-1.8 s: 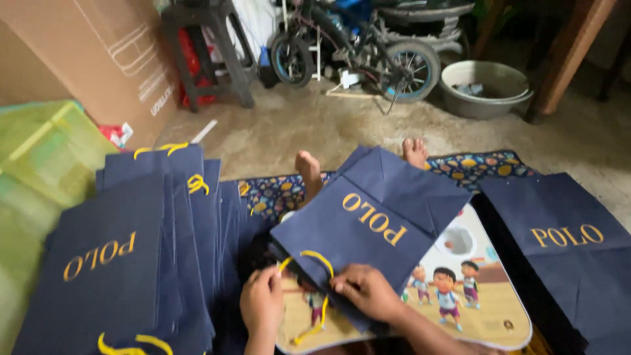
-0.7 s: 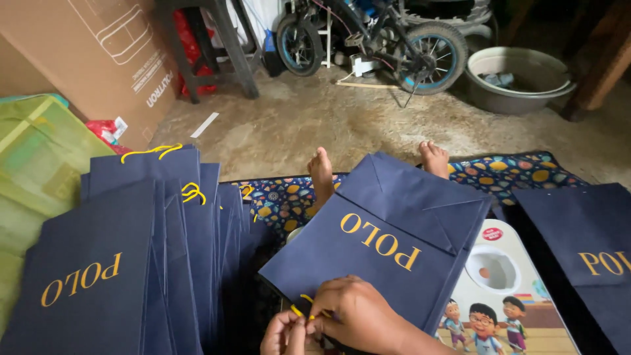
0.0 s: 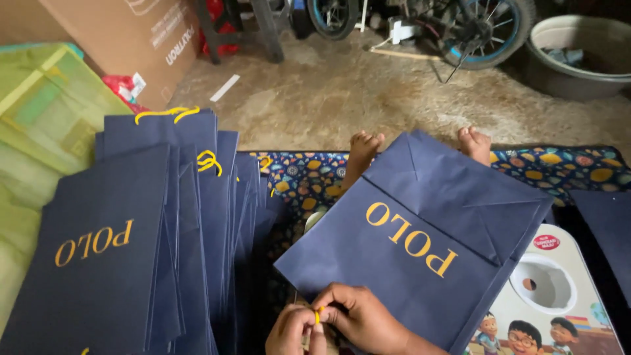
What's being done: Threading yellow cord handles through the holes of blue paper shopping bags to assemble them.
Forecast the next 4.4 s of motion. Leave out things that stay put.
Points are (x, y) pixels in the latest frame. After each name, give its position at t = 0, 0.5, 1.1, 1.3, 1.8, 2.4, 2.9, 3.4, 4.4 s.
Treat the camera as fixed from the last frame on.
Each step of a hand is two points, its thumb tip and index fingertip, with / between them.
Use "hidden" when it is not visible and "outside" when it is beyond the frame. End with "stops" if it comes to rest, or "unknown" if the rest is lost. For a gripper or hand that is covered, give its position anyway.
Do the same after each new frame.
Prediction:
navy POLO paper bag: (414, 247) (405, 244) (397, 238) (398, 239) (404, 241) stops
yellow cord handle: (317, 317) (314, 309) (310, 308) (313, 305) (316, 309) (307, 319) (303, 326) (306, 322) (309, 324)
left hand: (318, 326)/(316, 323) (313, 318)/(309, 313) (310, 313)/(304, 302) (312, 311)/(307, 310) (311, 307)/(320, 312) (302, 325)/(302, 325) (291, 338)/(291, 333) (312, 330)/(296, 314) (312, 339)/(297, 324)
right hand: (319, 314)/(318, 315) (321, 310)/(319, 307) (315, 308)/(316, 309) (320, 304)/(321, 309) (319, 307)/(322, 313) (314, 333)/(309, 317) (317, 322)/(313, 317) (313, 319)/(316, 318) (319, 317)/(315, 317)

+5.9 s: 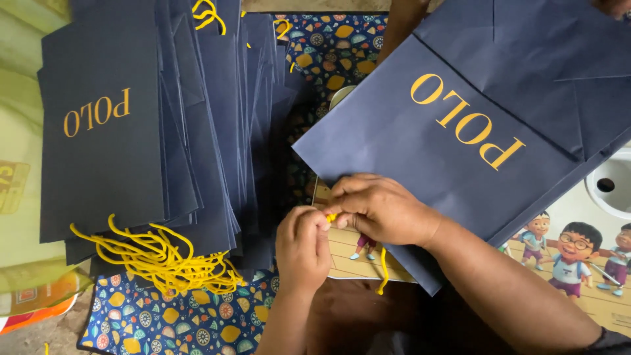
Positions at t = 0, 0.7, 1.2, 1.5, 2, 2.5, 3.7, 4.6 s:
yellow cord handle: (332, 217) (333, 222) (332, 223) (382, 266) (380, 263) (336, 218) stops
left hand: (324, 220)/(327, 224) (325, 219)/(326, 227) (342, 223)/(325, 205) (337, 220)/(331, 215) (340, 231)/(339, 230) (340, 235)/(342, 235) (332, 223)/(330, 220) (327, 219)/(326, 221)
right hand: (331, 225)/(331, 218) (332, 225)/(330, 224) (343, 217)/(332, 213) (344, 216)/(333, 211) (342, 214)/(336, 212) (341, 210)/(335, 210) (343, 221)/(335, 217) (340, 224)/(332, 217)

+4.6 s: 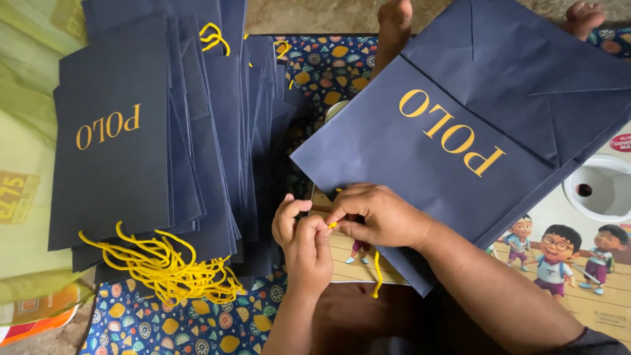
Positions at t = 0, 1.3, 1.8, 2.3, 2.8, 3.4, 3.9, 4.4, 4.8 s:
navy POLO paper bag: (454, 133) (456, 134) (459, 132) (459, 132) (461, 130) (455, 136) (477, 165) (468, 198) (454, 223)
yellow cord handle: (333, 225) (336, 227) (332, 227) (336, 233) (338, 232) (375, 261) (403, 257) (383, 297) (421, 309)
left hand: (327, 225)/(327, 227) (338, 235)/(337, 232) (345, 236)/(334, 231) (349, 236)/(340, 239) (353, 240)/(342, 246) (374, 249)/(379, 228) (406, 272)/(394, 266) (349, 349)/(355, 301) outside/(438, 309)
right hand: (340, 230)/(333, 223) (343, 221)/(338, 220) (342, 220)/(338, 219) (342, 220)/(337, 220) (344, 221)/(340, 222) (378, 240)/(366, 227) (453, 332)/(458, 303) (438, 316)/(454, 269) (461, 350)/(469, 323)

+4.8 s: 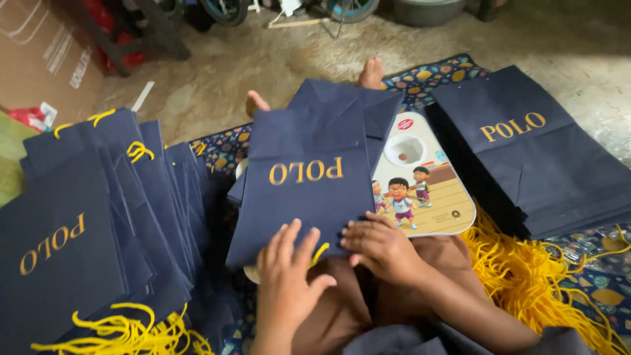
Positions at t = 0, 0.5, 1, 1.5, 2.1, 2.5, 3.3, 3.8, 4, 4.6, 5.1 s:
navy POLO paper bag: (306, 182) (272, 131) (319, 174) (314, 170) (318, 163) (317, 160) (315, 157) (312, 159) (316, 158) (320, 160) (322, 160)
yellow cord handle: (319, 253) (299, 276) (310, 285) (316, 275) (316, 275) (315, 276) (314, 275) (316, 272) (317, 272) (313, 274) (317, 269)
left hand: (332, 277)/(315, 233) (247, 242)/(237, 230) (261, 250)/(264, 237) (273, 267)/(273, 251) (280, 236)/(269, 229) (290, 229)/(260, 216) (293, 227)/(272, 212) (293, 228)/(276, 216) (295, 229)/(279, 220) (286, 224)/(273, 218) (285, 224)/(276, 218)
right hand: (346, 262)/(343, 242) (343, 277)/(346, 229) (339, 275)/(336, 234) (338, 270)/(334, 229) (344, 267)/(337, 229) (411, 201)/(412, 188) (292, 207)/(292, 207) (277, 207)/(284, 209) (278, 216)/(281, 216) (285, 214)/(289, 214) (284, 216)/(291, 218)

